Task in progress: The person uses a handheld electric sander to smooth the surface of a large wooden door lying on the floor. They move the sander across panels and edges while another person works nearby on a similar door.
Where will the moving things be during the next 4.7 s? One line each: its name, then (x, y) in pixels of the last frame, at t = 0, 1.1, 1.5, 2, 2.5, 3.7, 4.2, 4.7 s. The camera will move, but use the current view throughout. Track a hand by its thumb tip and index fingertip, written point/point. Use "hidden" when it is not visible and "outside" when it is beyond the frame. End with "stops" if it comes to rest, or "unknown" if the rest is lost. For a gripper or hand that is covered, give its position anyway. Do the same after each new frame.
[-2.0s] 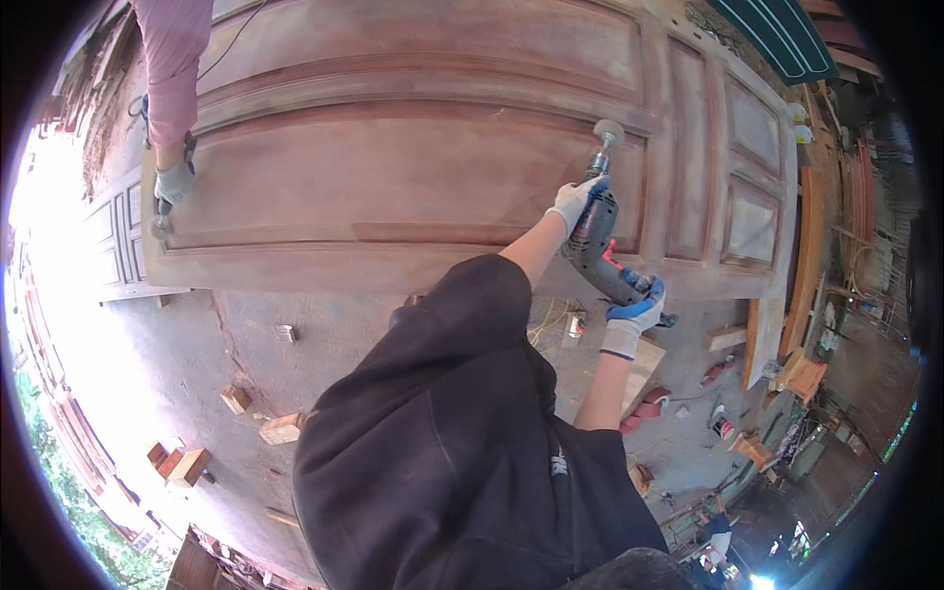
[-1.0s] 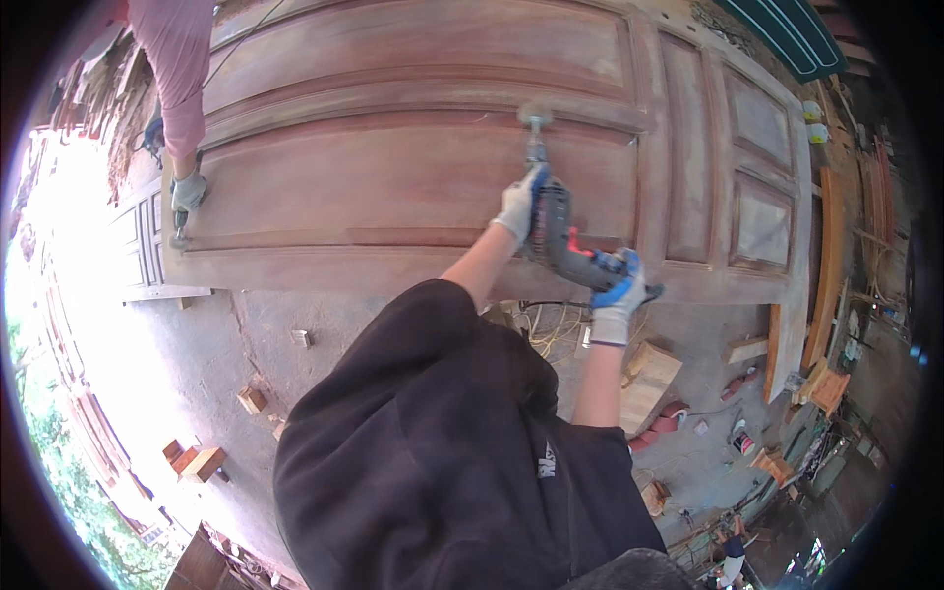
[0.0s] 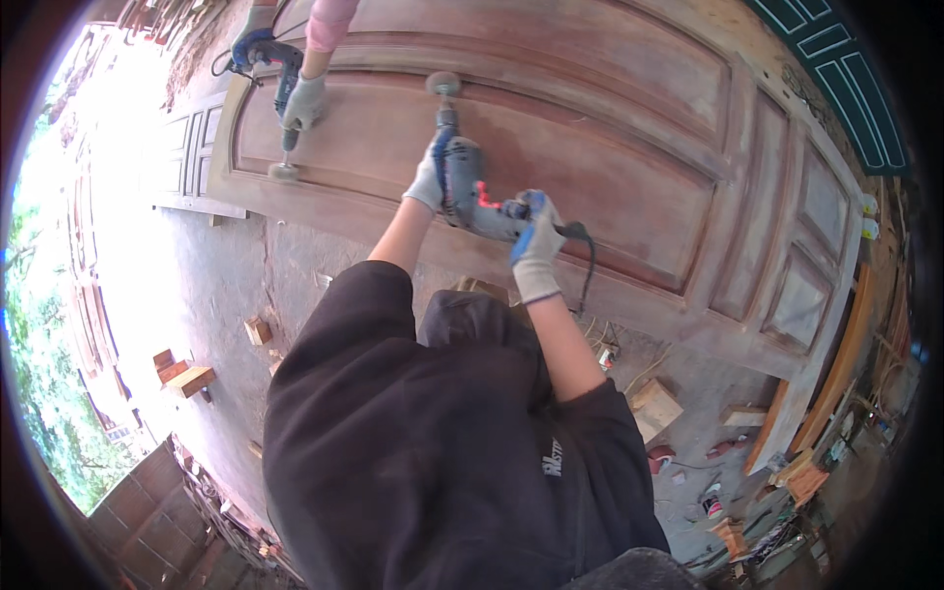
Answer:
gray electric drill with sanding wheel: (462, 180) (593, 380) (504, 359) (414, 379) (407, 368) (473, 345) (515, 398) (495, 394)
left hand: (452, 130)/(468, 143) (597, 328)/(588, 328) (485, 305)/(497, 309) (397, 340)/(411, 348) (385, 333)/(387, 347) (467, 292)/(478, 302) (486, 336)/(493, 348) (489, 355)/(493, 373)
right hand: (539, 193)/(527, 199) (651, 421)/(640, 429) (577, 383)/(567, 391) (442, 431)/(436, 413) (419, 386)/(424, 376) (515, 381)/(515, 374) (564, 462)/(558, 442) (722, 334)/(736, 319)

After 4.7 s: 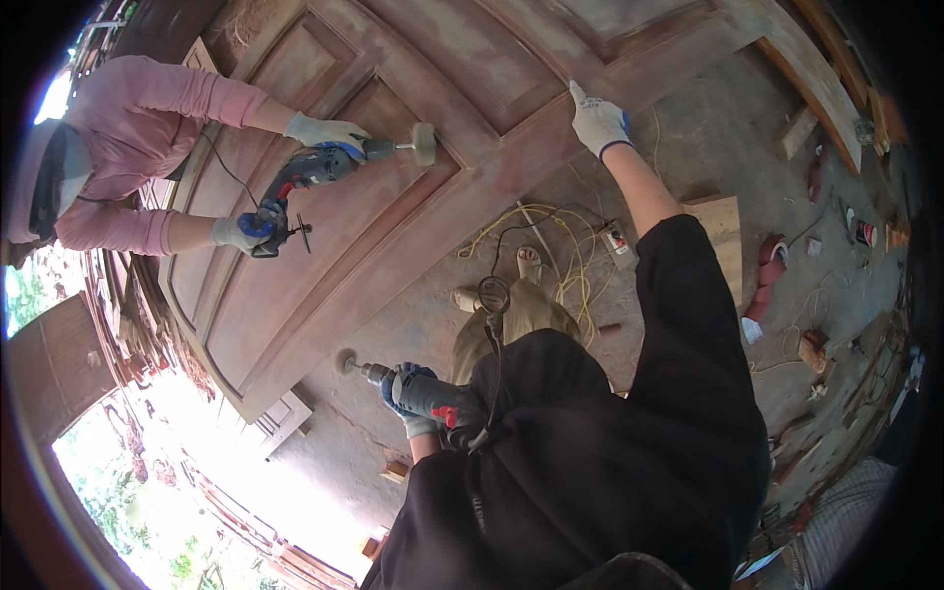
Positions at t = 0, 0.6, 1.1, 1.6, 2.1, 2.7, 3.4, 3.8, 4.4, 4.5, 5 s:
gray electric drill with sanding wheel: (425, 395) (433, 399) (401, 382) (541, 312) (626, 189) (624, 186) (618, 192) (598, 211) (585, 202) (592, 202) (591, 216)
left hand: (385, 375)/(401, 383) (393, 387)/(411, 388) (389, 352)/(399, 361) (521, 253)/(535, 255) (601, 134)/(606, 141) (602, 128)/(604, 138) (588, 137)/(593, 143) (556, 159)/(565, 166) (550, 156)/(560, 162) (551, 156)/(562, 162) (548, 178)/(556, 180)
right hand: (584, 116)/(579, 87) (546, 209)/(552, 189) (446, 448)/(414, 410) (612, 345)/(615, 333) (714, 217)/(698, 220) (704, 211)/(689, 217) (703, 210)/(689, 215) (680, 217)/(666, 226) (676, 199)/(662, 211) (680, 196)/(668, 208) (682, 194)/(669, 210)

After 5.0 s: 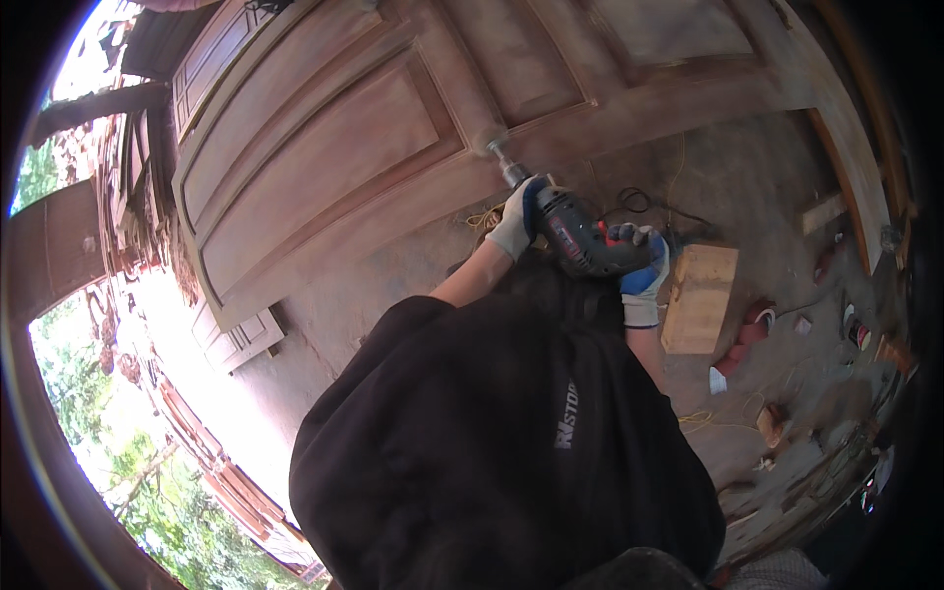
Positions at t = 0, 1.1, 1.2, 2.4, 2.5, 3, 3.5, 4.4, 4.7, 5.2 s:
gray electric drill with sanding wheel: (566, 224) (574, 226) (589, 221) (433, 290) (417, 303) (320, 335) (278, 344) (271, 368) (293, 373) (326, 380)
left hand: (539, 179)/(547, 182) (556, 167)/(564, 173) (573, 162)/(580, 169) (401, 253)/(414, 250) (383, 265)/(397, 263) (294, 310)/(307, 306) (267, 324)/(276, 318) (284, 343)/(287, 346) (306, 347)/(306, 351) (353, 337)/(354, 345)
right hand: (658, 229)/(641, 241) (652, 251)/(637, 256) (659, 253)/(647, 252) (471, 310)/(472, 299) (450, 323)/(451, 311) (329, 344)/(333, 330) (271, 352)/(269, 342) (264, 388)/(264, 377) (306, 400)/(308, 391) (326, 449)/(336, 452)

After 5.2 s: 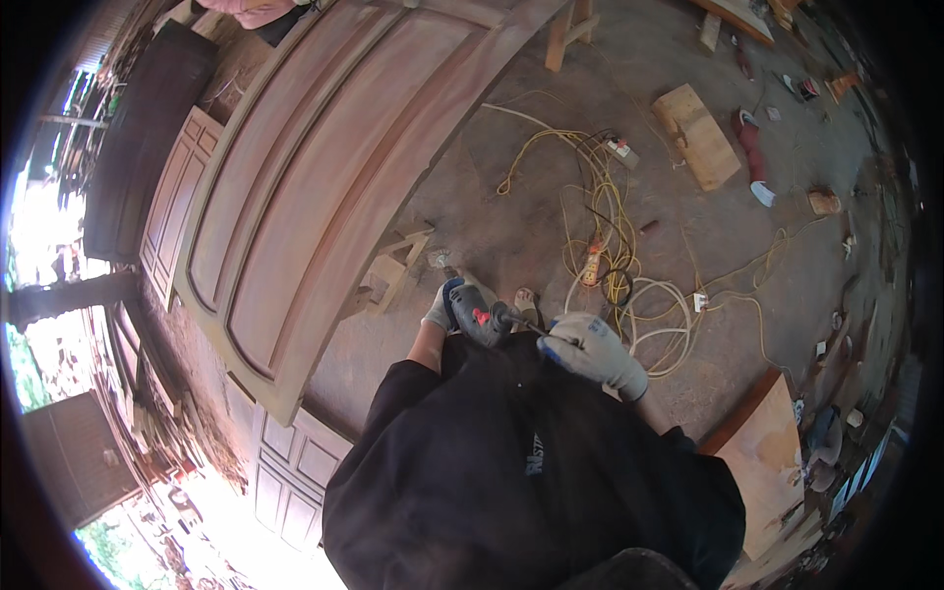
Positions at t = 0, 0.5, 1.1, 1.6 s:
gray electric drill with sanding wheel: (470, 311) (531, 219) (616, 204) (619, 248)
left hand: (467, 285)/(473, 293) (529, 211)/(534, 225) (469, 109)/(448, 83) (460, 173)/(444, 140)
right hand: (545, 345)/(562, 347) (565, 259)/(579, 279) (653, 239)/(648, 254) (644, 273)/(637, 277)

